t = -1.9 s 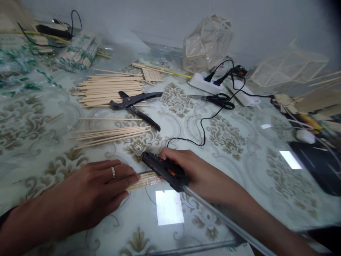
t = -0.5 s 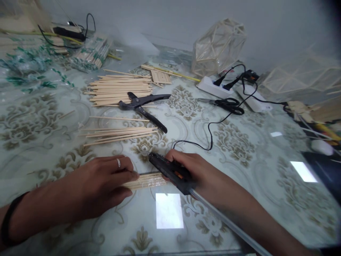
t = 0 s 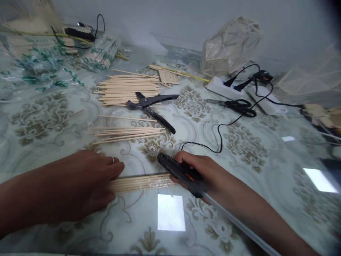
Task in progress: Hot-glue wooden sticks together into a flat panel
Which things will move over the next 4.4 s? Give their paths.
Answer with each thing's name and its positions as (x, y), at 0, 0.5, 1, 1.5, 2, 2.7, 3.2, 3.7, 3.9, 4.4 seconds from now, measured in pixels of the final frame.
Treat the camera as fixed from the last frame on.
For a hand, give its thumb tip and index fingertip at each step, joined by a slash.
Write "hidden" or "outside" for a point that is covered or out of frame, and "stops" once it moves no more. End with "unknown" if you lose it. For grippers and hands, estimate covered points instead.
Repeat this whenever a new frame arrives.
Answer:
left hand: (108, 185)/(109, 188) (97, 186)/(97, 191) (98, 182)/(94, 189) (98, 180)/(96, 187) (97, 188)/(93, 191) stops

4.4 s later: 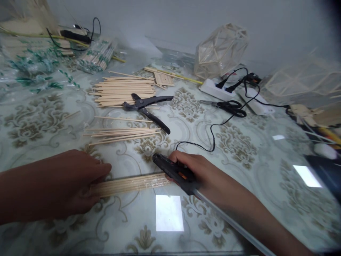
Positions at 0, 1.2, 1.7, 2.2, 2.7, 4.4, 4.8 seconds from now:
black hot glue gun: (175, 173) (175, 173) (174, 173) (174, 173) (174, 173) (180, 165) (188, 153)
long panel of glued wooden sticks: (131, 185) (131, 185) (131, 185) (131, 185) (132, 184) (143, 185) (141, 181)
left hand: (93, 191)/(89, 191) (91, 191)/(88, 191) (90, 190)/(89, 192) (90, 190)/(89, 191) (90, 189)/(87, 191) (125, 178)/(144, 158) (123, 180)/(150, 174)
right hand: (171, 178)/(178, 177) (172, 176)/(178, 178) (171, 177)/(175, 177) (170, 175)/(176, 177) (175, 177)/(176, 178) (166, 179)/(156, 170) (171, 158)/(171, 157)

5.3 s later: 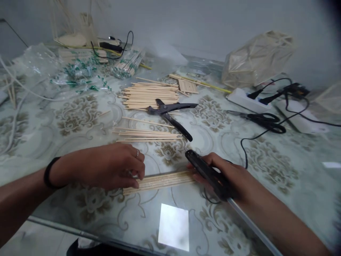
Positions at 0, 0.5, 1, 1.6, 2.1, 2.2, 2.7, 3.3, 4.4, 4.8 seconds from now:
black hot glue gun: (209, 175) (213, 187) (189, 212) (202, 177) (196, 177) (196, 177) (234, 170) (178, 215) stops
left hand: (138, 181)/(136, 186) (137, 180)/(130, 182) (137, 180)/(134, 183) (139, 180)/(151, 193) (134, 180)/(149, 198) (133, 180)/(150, 197) (137, 180)/(146, 188) (135, 180)/(133, 186) stops
right hand: (195, 175)/(202, 174) (190, 196)/(190, 191) (177, 204)/(176, 208) (179, 175)/(180, 170) (181, 177)/(180, 176) (182, 177)/(179, 175) (199, 168)/(200, 167) (168, 206)/(172, 215) (169, 206)/(177, 217) (169, 205)/(179, 217)

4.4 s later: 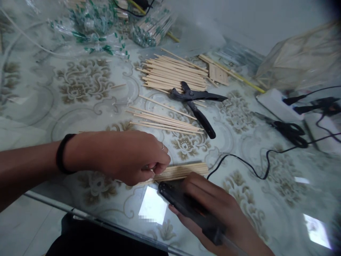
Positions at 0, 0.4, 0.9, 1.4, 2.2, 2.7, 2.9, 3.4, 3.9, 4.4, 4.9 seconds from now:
black hot glue gun: (190, 210) (189, 210) (190, 212) (192, 212) (197, 211) (198, 212) (199, 212) (200, 212) (203, 212) (204, 211) (206, 201)
right hand: (179, 201)/(191, 215) (179, 199)/(192, 215) (181, 198)/(194, 217) (184, 200)/(194, 216) (186, 202)/(195, 217) (186, 202)/(189, 212) (187, 201)/(189, 211) (193, 204)/(201, 218) (197, 209)/(204, 218) (199, 210)/(204, 216) (187, 199)/(195, 205)

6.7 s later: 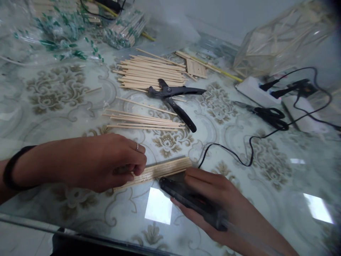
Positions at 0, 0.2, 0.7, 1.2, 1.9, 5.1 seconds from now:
black hot glue gun: (192, 202) (195, 202) (199, 200) (202, 199) (207, 196) hidden
right hand: (177, 198)/(178, 204) (179, 196)/(177, 200) (181, 193)/(181, 202) (183, 194)/(181, 200) (186, 191)/(187, 201) unknown

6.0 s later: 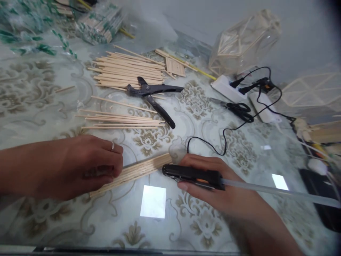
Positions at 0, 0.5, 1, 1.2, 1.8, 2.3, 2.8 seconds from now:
black hot glue gun: (193, 177) (201, 157) (199, 160) (199, 162) (199, 167) stops
long panel of glued wooden sticks: (132, 174) (147, 167) (151, 165) stops
left hand: (118, 168)/(105, 183) (130, 162)/(137, 166) (148, 165)/(148, 164) (147, 164)/(148, 163) (146, 164)/(147, 172) stops
right hand: (175, 180)/(186, 187) (180, 157)/(195, 167) (178, 167)/(186, 163) (179, 167)/(187, 166) (178, 169)/(189, 170) (179, 168)/(189, 170) (180, 168)/(183, 167)

